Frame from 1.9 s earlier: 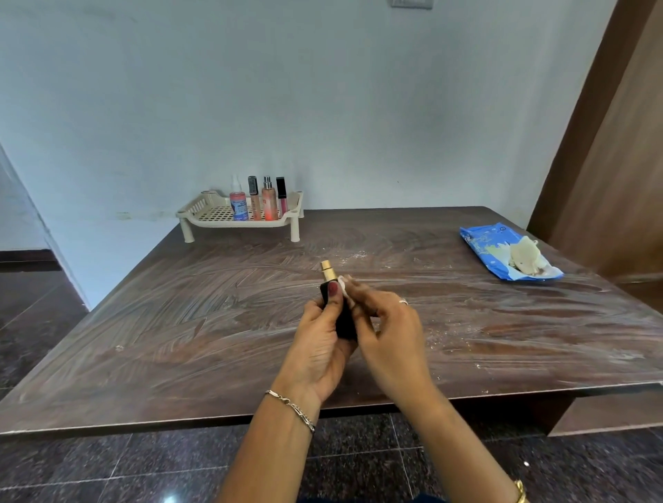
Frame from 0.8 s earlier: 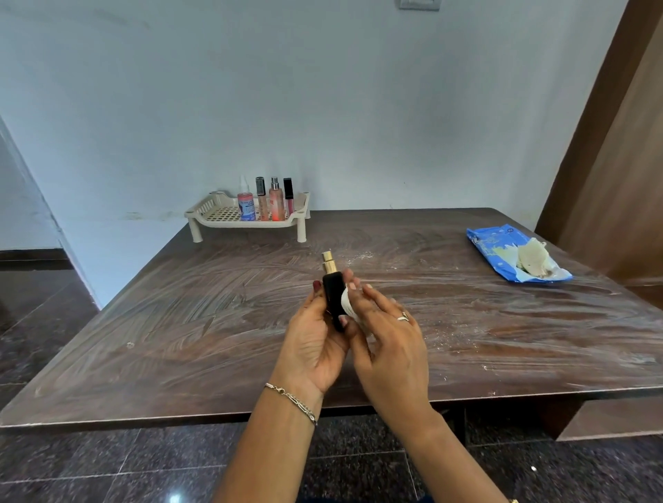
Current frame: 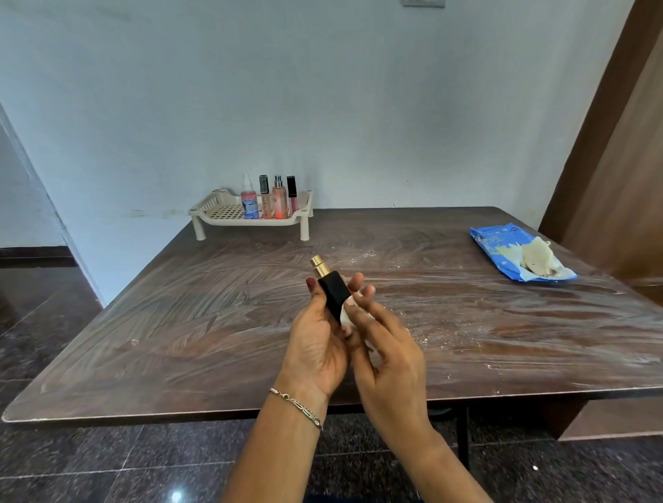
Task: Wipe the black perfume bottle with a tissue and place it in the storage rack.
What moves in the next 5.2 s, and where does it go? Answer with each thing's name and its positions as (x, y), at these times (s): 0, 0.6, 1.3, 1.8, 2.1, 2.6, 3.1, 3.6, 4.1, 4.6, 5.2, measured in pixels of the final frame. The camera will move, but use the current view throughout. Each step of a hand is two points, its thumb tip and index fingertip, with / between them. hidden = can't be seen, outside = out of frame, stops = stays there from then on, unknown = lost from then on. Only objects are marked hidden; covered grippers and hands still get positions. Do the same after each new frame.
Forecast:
black perfume bottle: (335, 294) (324, 298) (330, 302) (321, 305) (319, 305) (325, 307) (324, 299) (337, 308) (321, 303) (334, 300) (325, 288)
small white tissue: (347, 314) (331, 271) (362, 322) (319, 284) (331, 314) (347, 325) (347, 326) (348, 288) (339, 325) (332, 269) (339, 323)
left hand: (319, 281)/(358, 281) (322, 289)/(353, 277) (308, 281)/(333, 282) (308, 282)/(347, 271) (306, 286)/(336, 288) (301, 280)/(325, 285) (295, 274)/(336, 274) (312, 281)/(347, 278) (304, 278)/(338, 274) (323, 272)/(354, 264) (313, 255)/(341, 259)
right hand: (349, 330)/(347, 299) (332, 310)/(317, 275) (371, 325)/(370, 300) (326, 307)/(317, 286) (347, 333)/(330, 314) (345, 339)/(352, 328) (337, 335)/(353, 331) (364, 292)/(346, 273) (347, 355)/(331, 325) (346, 283)/(336, 263) (348, 331)/(337, 321)

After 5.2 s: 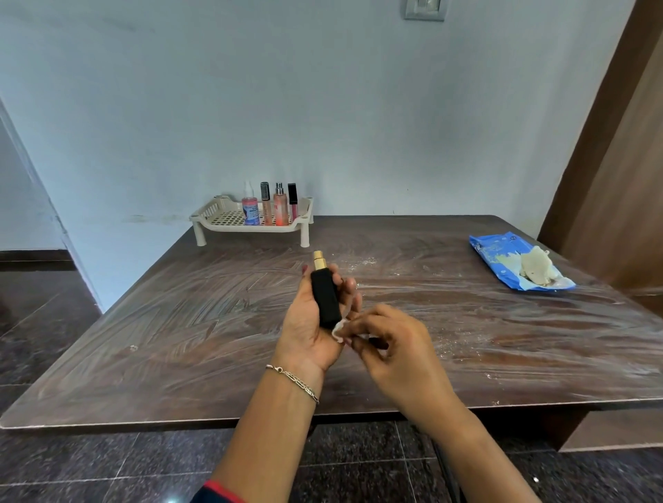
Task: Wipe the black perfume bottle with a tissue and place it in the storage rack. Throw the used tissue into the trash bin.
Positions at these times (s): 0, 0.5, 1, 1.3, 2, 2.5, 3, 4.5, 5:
black perfume bottle: (325, 296) (347, 307) (358, 314) (340, 303) (298, 270) (228, 210) (228, 205) (222, 207) (222, 207)
small white tissue: (339, 331) (348, 285) (377, 281) (356, 293) (322, 275) (286, 253) (266, 252) (352, 238) (549, 322)
left hand: (314, 262)/(341, 267) (339, 275)/(355, 296) (352, 284)/(368, 304) (322, 265)/(346, 280) (301, 249)/(307, 251) (231, 200)/(224, 194) (229, 194)/(227, 189) (321, 224)/(321, 208) (495, 327)/(495, 312)
right hand: (348, 339)/(336, 329) (360, 290)/(348, 281) (364, 275)/(377, 305) (352, 290)/(342, 280) (321, 282)/(320, 261) (288, 255)/(277, 244) (255, 243)/(255, 244) (341, 244)/(348, 241) (553, 337)/(544, 319)

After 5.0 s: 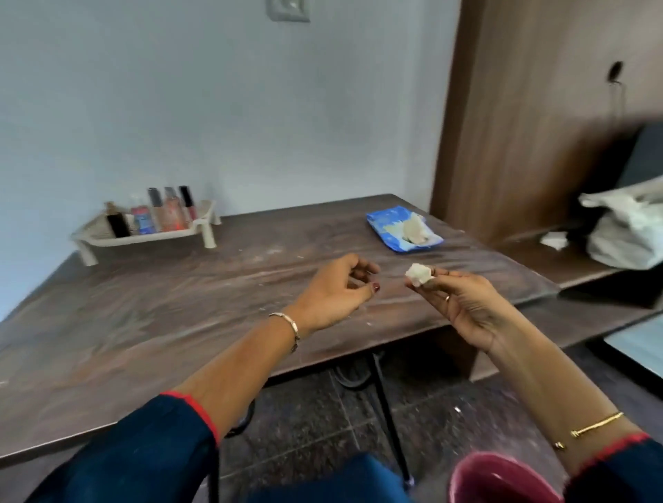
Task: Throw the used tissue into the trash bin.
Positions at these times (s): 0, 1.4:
left hand: (378, 286)/(378, 274) (548, 484)/(554, 478)
right hand: (423, 285)/(415, 272) outside

